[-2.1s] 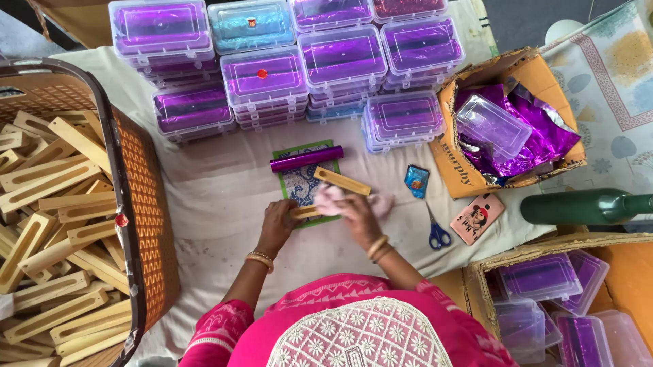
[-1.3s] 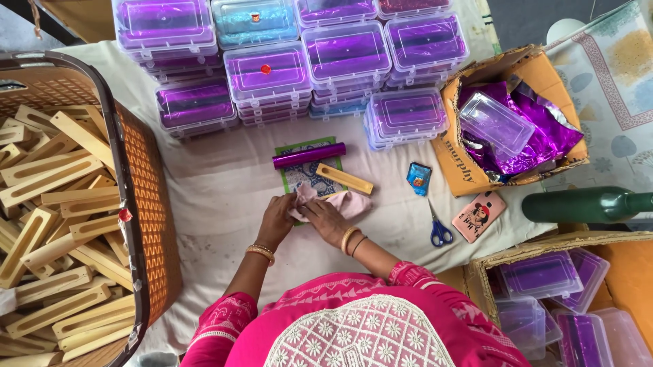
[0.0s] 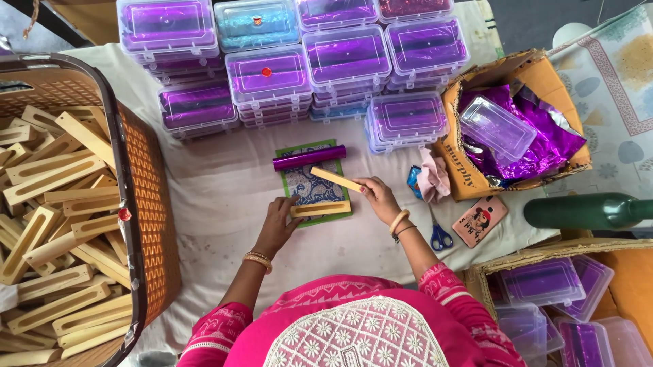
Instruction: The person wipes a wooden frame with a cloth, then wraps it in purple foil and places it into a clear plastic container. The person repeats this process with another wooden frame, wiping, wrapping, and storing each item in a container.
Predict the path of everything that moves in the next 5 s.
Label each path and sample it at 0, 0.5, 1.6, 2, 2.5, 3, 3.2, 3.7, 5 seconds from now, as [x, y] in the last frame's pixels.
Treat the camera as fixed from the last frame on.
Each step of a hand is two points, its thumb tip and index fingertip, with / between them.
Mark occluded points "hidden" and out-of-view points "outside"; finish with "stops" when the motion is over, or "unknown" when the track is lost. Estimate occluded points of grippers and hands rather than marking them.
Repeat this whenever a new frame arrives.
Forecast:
slotted wooden frame: [321, 209] [323, 210] [324, 213] [323, 204] [317, 186] stops
slotted wooden frame: [338, 179] [322, 204] [323, 207] [322, 198] [315, 179] stops
clear plastic container: [498, 128] [498, 128] [498, 128] [498, 128] [498, 128] [498, 128] [498, 128] [498, 128] [483, 127]
left hand: [302, 220]/[298, 197] [301, 218]/[298, 202] [304, 223]/[304, 203] [302, 216]/[299, 198] [300, 204]/[294, 176] [291, 239]/[280, 219] [291, 240]/[286, 224] [294, 241]/[289, 225] [493, 154]/[495, 153]
right hand: [361, 188]/[355, 179] [343, 197]/[343, 195] [344, 219]/[342, 198] [361, 200]/[364, 182] [413, 199]/[424, 184] [389, 241]/[392, 229] [388, 241]/[392, 228] [391, 239]/[394, 227] [508, 129]/[523, 127]

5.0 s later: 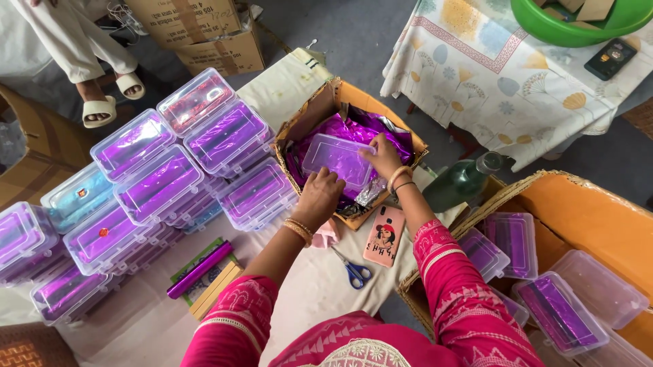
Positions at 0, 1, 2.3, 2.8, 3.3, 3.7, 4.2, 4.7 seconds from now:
slotted wooden frame: [219, 293] [219, 293] [219, 293] [219, 293] [224, 296] [281, 261] [224, 315] [222, 315]
slotted wooden frame: [213, 286] [213, 286] [213, 286] [213, 286] [222, 290] [286, 255] [222, 308] [220, 307]
purple and silver foil sheet: [318, 173] [303, 281] [223, 342] [226, 343] [212, 341] [226, 311] [218, 302] [217, 302]
left hand: [337, 189]/[339, 187] [242, 280]/[240, 281] outside/[210, 350] [216, 364]/[199, 340] [212, 357]/[201, 328] [211, 327]/[199, 296] [195, 313]/[191, 294] [210, 340]/[191, 316]
right hand: [358, 152]/[373, 142] [374, 140]/[377, 136] [250, 334]/[234, 314] [250, 304]/[240, 292] [245, 289]/[230, 276] [292, 275]/[296, 256] [242, 311]/[229, 295] [245, 309]/[230, 292]

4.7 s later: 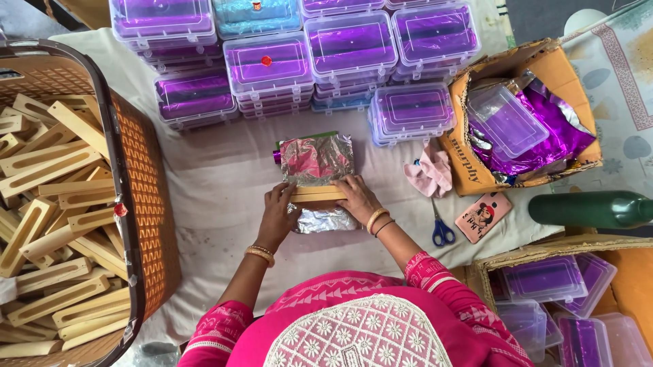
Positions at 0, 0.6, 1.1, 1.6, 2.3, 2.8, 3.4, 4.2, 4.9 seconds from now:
purple and silver foil sheet: [318, 183] [319, 178] [322, 172] [321, 169] [319, 170] [320, 170] [320, 170] [318, 179] [317, 182]
left hand: [300, 212]/[295, 184] [298, 206]/[299, 187] [312, 239]/[306, 199] [304, 198]/[298, 194] [293, 185]/[289, 183] [316, 206]/[325, 191] [320, 204]/[316, 187] [315, 207]/[309, 198] [309, 203]/[301, 197]
right hand: [336, 203]/[332, 182] [342, 202]/[336, 182] [344, 232]/[344, 197] [345, 195]/[349, 182] [345, 185]/[348, 179] [345, 185]/[347, 177] [351, 178]/[349, 172] [338, 206]/[339, 189] [337, 197]/[343, 181]

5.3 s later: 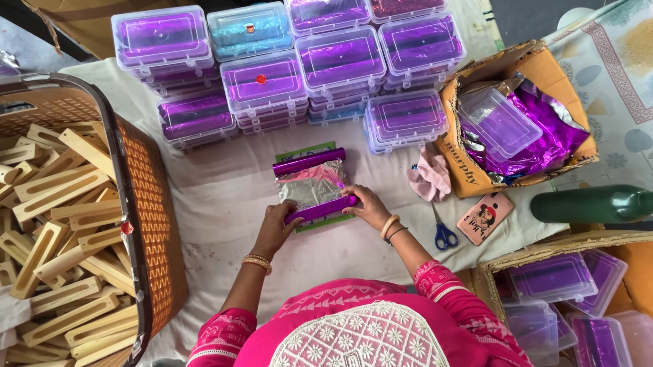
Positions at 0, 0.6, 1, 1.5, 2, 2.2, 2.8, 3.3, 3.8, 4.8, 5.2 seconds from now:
left hand: [302, 221]/[295, 210] [298, 222]/[291, 211] [294, 207]/[291, 201] [292, 204]/[285, 199] [301, 217]/[299, 200] [301, 223]/[299, 207] [297, 207]/[294, 200] [297, 208]/[294, 201] [290, 185]/[286, 183] [303, 255]/[299, 234] [304, 251]/[301, 232]
right hand: [342, 212]/[343, 192] [341, 207]/[341, 190] [337, 194]/[338, 185] [336, 189]/[340, 181] [338, 205]/[336, 187] [339, 210]/[337, 194] [335, 195]/[334, 184] [334, 203]/[332, 190] [331, 183]/[330, 177] [369, 248]/[365, 231] [400, 256]/[409, 237]

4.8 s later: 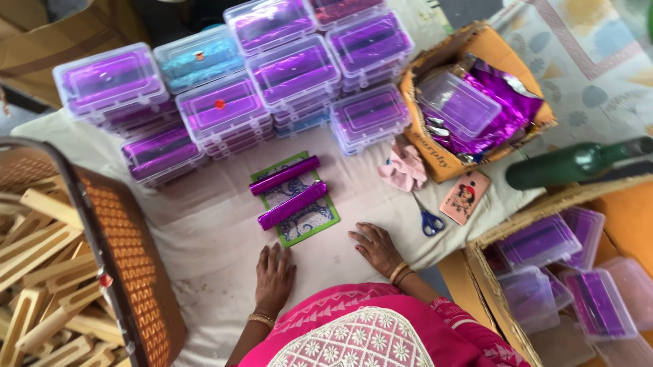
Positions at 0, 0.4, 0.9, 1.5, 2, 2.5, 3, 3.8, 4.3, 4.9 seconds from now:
pink cloth: [403, 166] [403, 166] [403, 166] [403, 166] [403, 166] [403, 166] [406, 166] [349, 204] [355, 213] [369, 214]
clear plastic container: [527, 298] [527, 298] [527, 298] [531, 282] [550, 303] [384, 225] [334, 224] [336, 225] [334, 224] [340, 225]
left hand: [294, 268]/[286, 248] [294, 264]/[288, 246] [295, 261]/[291, 246] [291, 261]/[285, 246] [295, 263]/[292, 249] [340, 235]/[354, 221] [326, 248]/[296, 222] [335, 254]/[305, 214] [334, 253]/[304, 214] [338, 264]/[314, 216]
right hand: [357, 249]/[351, 233] [389, 251]/[394, 230] [392, 249]/[398, 228] [528, 249]/[553, 250] [537, 269]/[562, 266] [368, 253]/[373, 235] [399, 189]/[399, 173] [351, 212]/[344, 194] [350, 243]/[341, 224] [367, 225]/[374, 200]

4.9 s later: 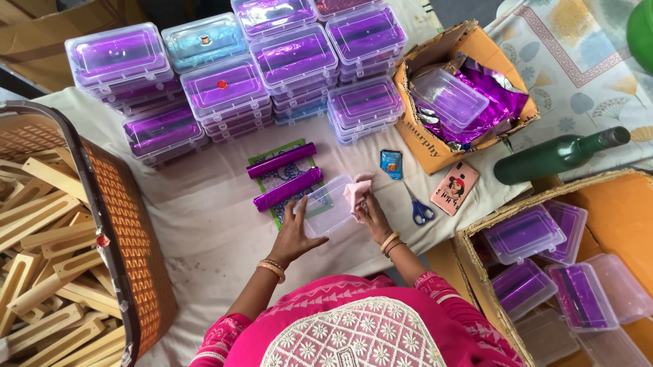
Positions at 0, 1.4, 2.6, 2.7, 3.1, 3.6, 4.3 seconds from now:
pink cloth: [358, 194] [331, 193] [394, 144] stops
clear plastic container: [331, 206] [335, 178] [328, 198] stops
left hand: [327, 242]/[304, 195] [301, 191]/[291, 196] [307, 231]/[309, 215] [304, 232]/[304, 216] [277, 218]/[278, 207] [280, 197]/[267, 177] [277, 198]/[265, 186]
right hand: [357, 207]/[365, 185] [336, 208]/[329, 199] [372, 144]/[359, 118] [371, 144]/[359, 119] [372, 141]/[368, 118] [358, 185]/[359, 168] [357, 177]/[356, 164]

